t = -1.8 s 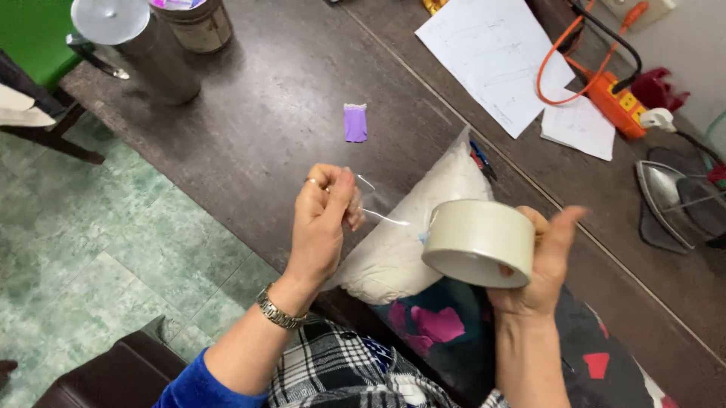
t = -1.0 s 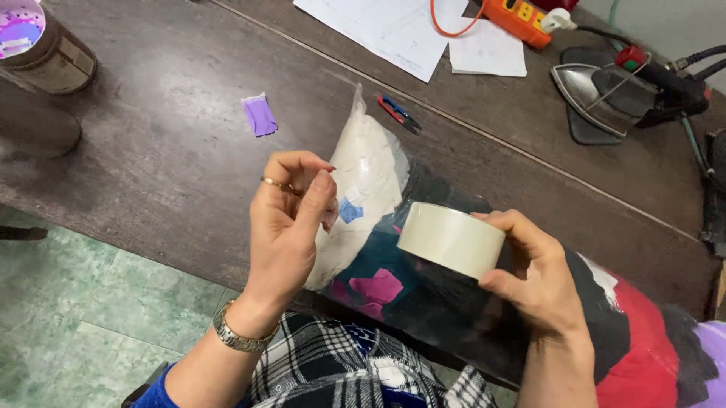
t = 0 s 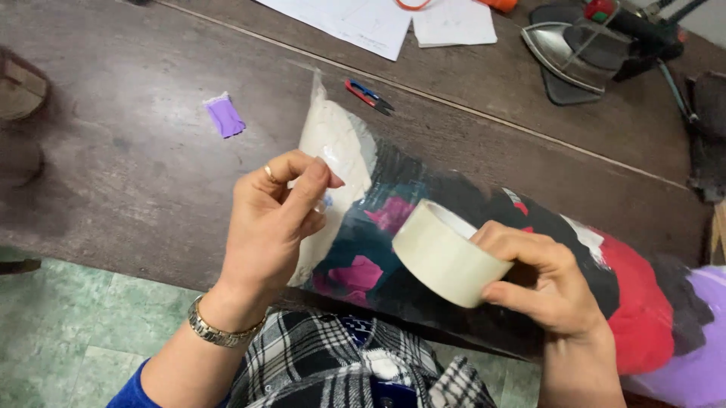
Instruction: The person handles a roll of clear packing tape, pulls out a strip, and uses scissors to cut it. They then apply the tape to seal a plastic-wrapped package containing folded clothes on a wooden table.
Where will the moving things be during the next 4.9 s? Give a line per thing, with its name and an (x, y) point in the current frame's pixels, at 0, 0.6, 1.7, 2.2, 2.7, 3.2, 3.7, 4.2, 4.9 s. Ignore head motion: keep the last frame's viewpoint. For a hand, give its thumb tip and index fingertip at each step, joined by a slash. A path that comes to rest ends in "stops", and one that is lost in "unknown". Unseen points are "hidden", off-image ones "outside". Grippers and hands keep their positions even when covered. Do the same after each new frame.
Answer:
roll of clear packing tape: (450, 253) (514, 270) (511, 255) (508, 251) (504, 251) (424, 222) (385, 218) (360, 218) (346, 220)
left hand: (322, 165)/(331, 191) (376, 162)/(381, 179) (379, 184)/(394, 179) (367, 183)/(391, 189) (371, 195)/(377, 179) (252, 166)/(278, 171) (249, 197)/(266, 177) (302, 231)/(298, 226) (355, 245)/(336, 251)
right hand: (481, 290)/(479, 279) (552, 312)/(546, 292) (560, 239)/(544, 280) (554, 224)/(535, 276) (555, 227)/(532, 272) (472, 187)/(453, 238) (416, 181)/(404, 222) (364, 169)/(372, 222) (350, 173)/(392, 215)

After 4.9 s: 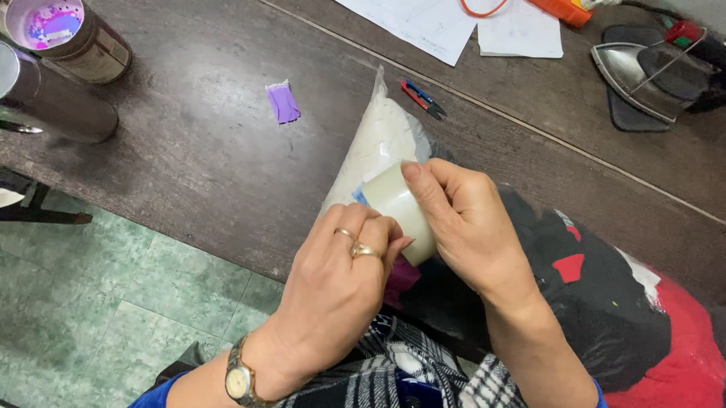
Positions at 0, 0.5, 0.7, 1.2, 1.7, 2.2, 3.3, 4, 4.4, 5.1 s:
roll of clear packing tape: (399, 210) (406, 216) (410, 223) (433, 239) (422, 243) (423, 241) (425, 245) (431, 244) (423, 245) (442, 254)
left hand: (407, 235)/(386, 238) (337, 178)/(334, 187) (323, 168)/(324, 180) (315, 181)/(314, 192) (289, 188)/(294, 188) (396, 251)/(380, 249) (383, 251)/(387, 219) (384, 261)/(385, 248) (398, 249)/(387, 235) (390, 245)/(385, 280)
right hand: (409, 165)/(444, 212) (415, 175)/(433, 220) (433, 190)/(433, 227) (489, 215)/(482, 249) (483, 218)/(485, 254) (478, 218)/(484, 253) (476, 215)/(486, 252) (478, 211)/(484, 249) (467, 213)/(480, 250) (478, 201)/(487, 260)

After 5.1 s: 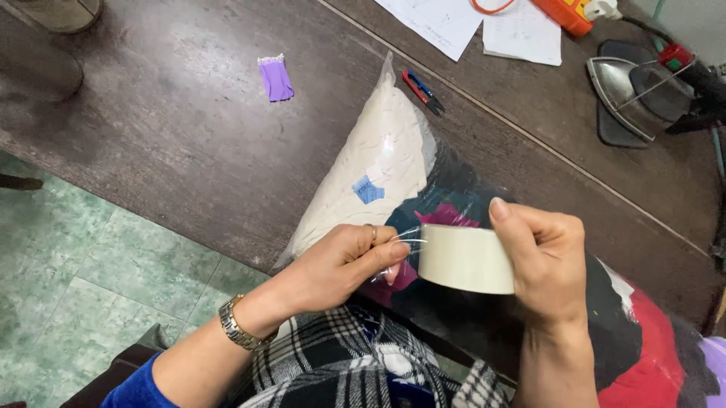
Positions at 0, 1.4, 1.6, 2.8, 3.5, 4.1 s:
roll of clear packing tape: (466, 258) (633, 298) (612, 274) (502, 81) stops
red and blue thread snips: (422, 92) (422, 92) (422, 92) (413, 73) (465, 90) hidden
left hand: (404, 243)/(394, 279) (450, 197)/(391, 204) (455, 194)/(415, 225) (438, 61)/(414, 77) (475, 43)/(440, 67) (453, 39)/(424, 51)
right hand: (496, 203)/(500, 264) (663, 339)/(626, 308) (603, 317)/(605, 269) (417, 83)/(411, 57) (491, 81)/(470, 69) (485, 39)/(469, 32)

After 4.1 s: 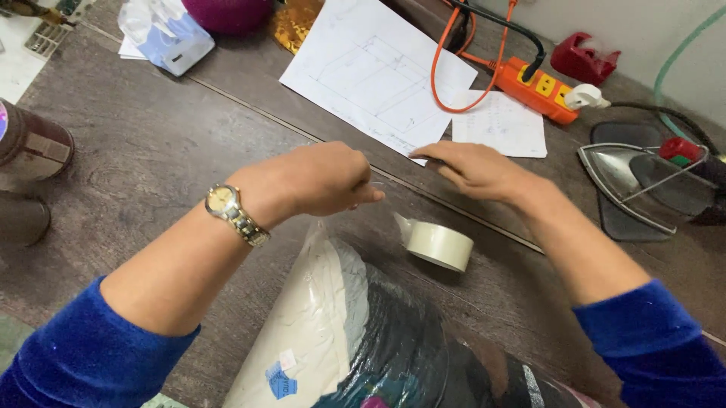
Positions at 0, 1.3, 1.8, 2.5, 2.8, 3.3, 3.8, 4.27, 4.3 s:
red and blue thread snips: hidden (400, 179) (401, 182) (393, 187) (388, 193) (388, 194) (386, 198) (375, 145) (372, 145)
crumpled scrap of clear tape: hidden hidden hidden hidden hidden hidden (358, 159) (316, 157) (315, 157)
left hand: (379, 196)/(351, 204) (379, 199)/(352, 200) (380, 197)/(347, 206) (377, 195)/(345, 206) (378, 197)/(348, 212) (373, 188)/(353, 212) (360, 161)/(348, 194) (288, 129)/(345, 132) (287, 131)/(345, 132)
right hand: (433, 169)/(418, 158) (388, 188)/(403, 186) (392, 188)/(411, 187) (383, 191)/(399, 189) (381, 193)/(394, 195) (386, 193)/(401, 194) (384, 194)/(395, 196) (335, 168)/(342, 149) (333, 170)/(340, 151)

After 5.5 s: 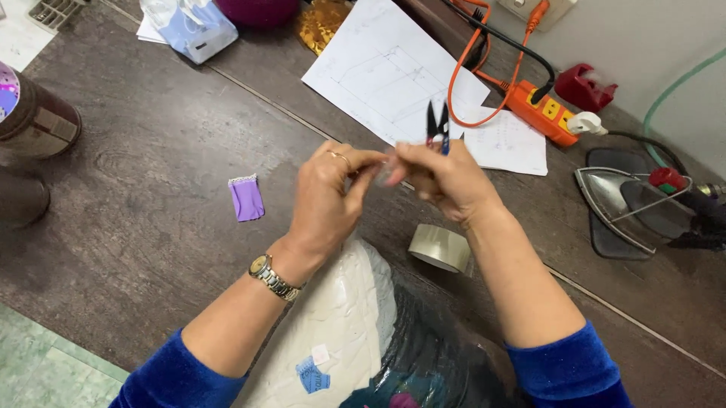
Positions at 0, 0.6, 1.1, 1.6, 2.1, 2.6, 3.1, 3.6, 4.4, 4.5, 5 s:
roll of clear packing tape: (440, 248) (440, 248) (440, 248) (440, 248) (440, 248) (440, 248) (469, 262) (510, 294) outside outside outside
red and blue thread snips: (438, 127) (435, 146) (447, 149) (486, 155) (519, 215) (527, 237) stops
crumpled scrap of clear tape: (385, 171) (393, 170) (408, 166) (440, 186) (386, 165) (391, 166) stops
left hand: (371, 166)/(380, 157) (396, 161)/(390, 146) (367, 170)/(372, 166) (433, 181)/(438, 172) (374, 168)/(384, 168) (471, 189)/(472, 179) (490, 257)/(504, 248) (559, 289)/(570, 288) outside outside outside
right hand: (409, 139)/(399, 149) (394, 172)/(396, 152) (424, 163)/(414, 161) (466, 160)/(451, 170) (516, 226)/(521, 217) (491, 259)/(482, 271) (501, 265)/(504, 277) (581, 302)/(589, 316) outside outside outside

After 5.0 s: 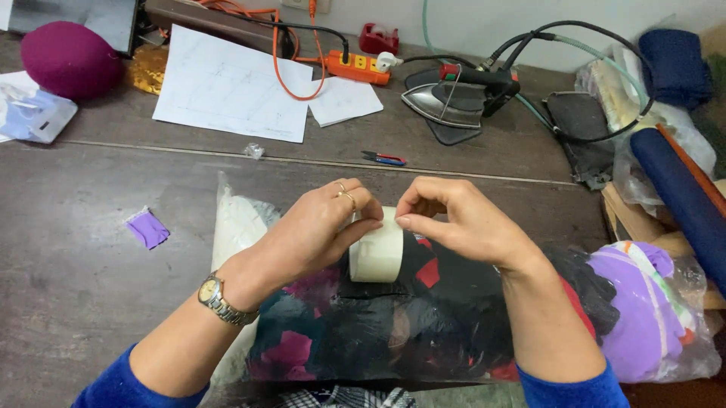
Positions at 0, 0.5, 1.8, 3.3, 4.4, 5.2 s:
roll of clear packing tape: (377, 247) (366, 260) (349, 239) (439, 279) (492, 288) (482, 295)
left hand: (376, 226)/(375, 215) (389, 243)/(384, 227) (348, 214)/(352, 209) (372, 231)/(351, 192) (312, 288)/(295, 272) (301, 298)/(281, 285)
right hand: (399, 225)/(395, 219) (402, 230)/(404, 227) (353, 270)/(362, 254) (446, 298)/(450, 285) (483, 293)/(498, 301) (460, 294)/(486, 307)

